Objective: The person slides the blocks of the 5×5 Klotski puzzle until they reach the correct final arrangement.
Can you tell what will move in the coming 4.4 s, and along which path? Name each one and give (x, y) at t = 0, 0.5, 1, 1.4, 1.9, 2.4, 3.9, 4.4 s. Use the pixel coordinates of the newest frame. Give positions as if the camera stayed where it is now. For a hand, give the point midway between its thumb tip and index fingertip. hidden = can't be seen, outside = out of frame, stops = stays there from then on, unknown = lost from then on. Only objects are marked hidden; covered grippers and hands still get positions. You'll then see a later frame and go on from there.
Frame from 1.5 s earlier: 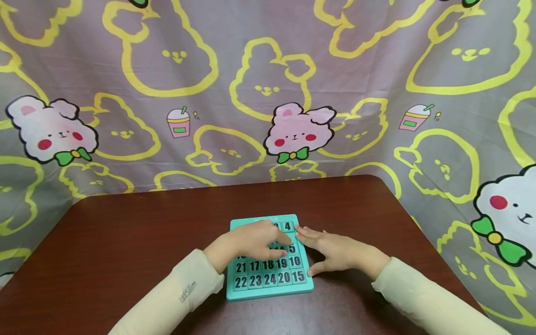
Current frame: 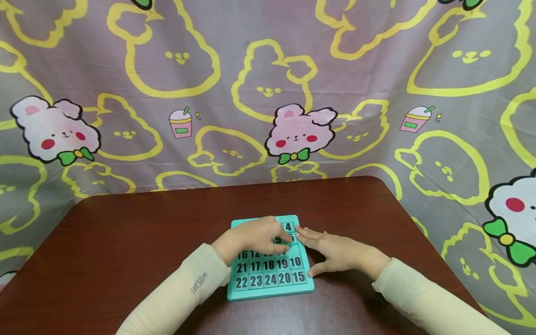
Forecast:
teal number 10 tile: (296, 262) (296, 262) (296, 262) (295, 260) (293, 249) stops
teal number 15 tile: (299, 276) (299, 276) (299, 276) (299, 276) (299, 276) (299, 276) (295, 263) (295, 262)
left hand: (292, 247) (291, 250) (296, 272) (297, 271) (294, 260) (296, 266) (296, 274) (283, 278)

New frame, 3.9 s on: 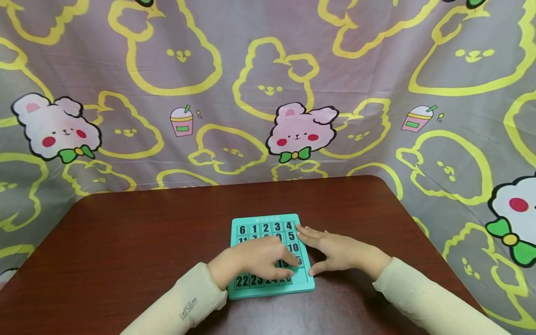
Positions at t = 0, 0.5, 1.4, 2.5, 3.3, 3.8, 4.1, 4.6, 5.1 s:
teal number 20 tile: (286, 278) (286, 278) (289, 276) (299, 274) stops
teal number 24 tile: (271, 281) hidden hidden hidden (273, 277) (284, 276) stops
left hand: (297, 272) (285, 277) (285, 297) (279, 302) (268, 302) (281, 301) (281, 299) (262, 294) (256, 298)

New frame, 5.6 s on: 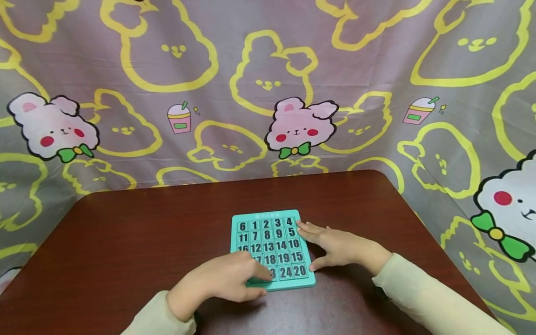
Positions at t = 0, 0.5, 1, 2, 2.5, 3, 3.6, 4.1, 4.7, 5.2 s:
teal number 22 tile: hidden hidden (242, 278) (253, 276) stops
teal number 21 tile: (243, 263) (243, 263) (243, 263) (243, 263) (243, 263) (242, 264) (242, 264) (243, 271) (243, 277) (242, 277)
left hand: (269, 291) (265, 289) (239, 291) (249, 291) (254, 291) (244, 279) (242, 273) (242, 282) (241, 290) (242, 266)

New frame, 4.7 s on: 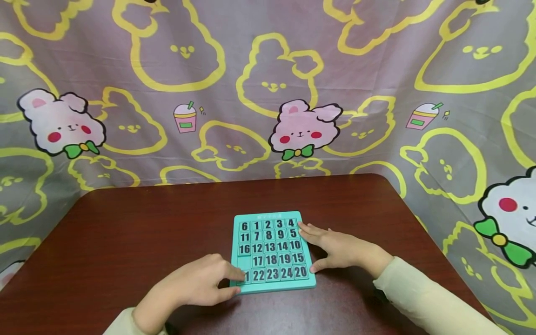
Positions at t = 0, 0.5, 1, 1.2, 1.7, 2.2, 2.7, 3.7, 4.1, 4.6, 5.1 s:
teal number 16 tile: (245, 249) (244, 250) (244, 250) (244, 251) (244, 261) stops
teal number 11 tile: (245, 237) (245, 237) (245, 237) (245, 237) (245, 237) (245, 237) (245, 237) (244, 244) (244, 250) stops
left hand: (243, 289) (245, 265) (247, 259) (248, 260) (247, 272) (247, 276) (244, 256) (245, 256) (243, 261) (242, 241) (246, 236)

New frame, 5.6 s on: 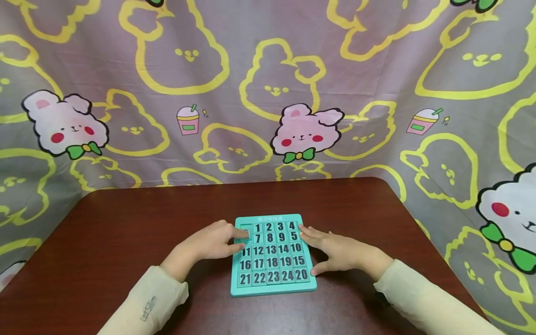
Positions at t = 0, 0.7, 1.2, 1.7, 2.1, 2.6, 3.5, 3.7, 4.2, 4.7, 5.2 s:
teal number 1 tile: (258, 228) (258, 228) (258, 227) (256, 228) (249, 228) (246, 229) hidden hidden hidden hidden hidden
teal number 2 tile: (269, 227) (269, 227) (269, 227) (269, 227) (269, 227) (269, 227) (269, 228) (268, 228) (263, 227) (258, 228) (257, 230)
left hand: (248, 244) (248, 247) (256, 240) (260, 240) (254, 240) (248, 239) (269, 236) (271, 237) (264, 238) (259, 239) (270, 236)

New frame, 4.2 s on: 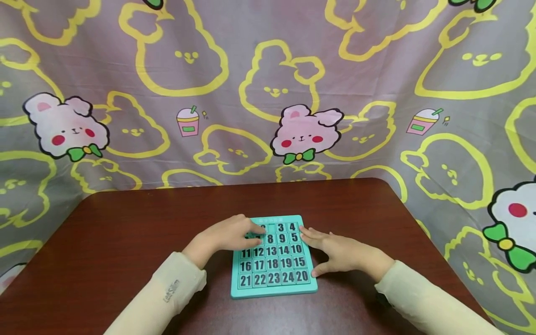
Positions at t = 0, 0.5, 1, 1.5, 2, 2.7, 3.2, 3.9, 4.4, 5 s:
teal number 4 tile: (292, 227) (292, 227) (292, 227) (292, 227) (292, 227) (292, 227) (292, 227) (288, 228) (281, 228) hidden
teal number 3 tile: (281, 228) (281, 228) (281, 228) (280, 228) (279, 228) (270, 229) hidden hidden hidden hidden
left hand: (264, 239) (259, 240) (270, 237) (283, 239) (282, 239) (272, 239) (287, 237) (290, 237) (282, 237) (293, 246)

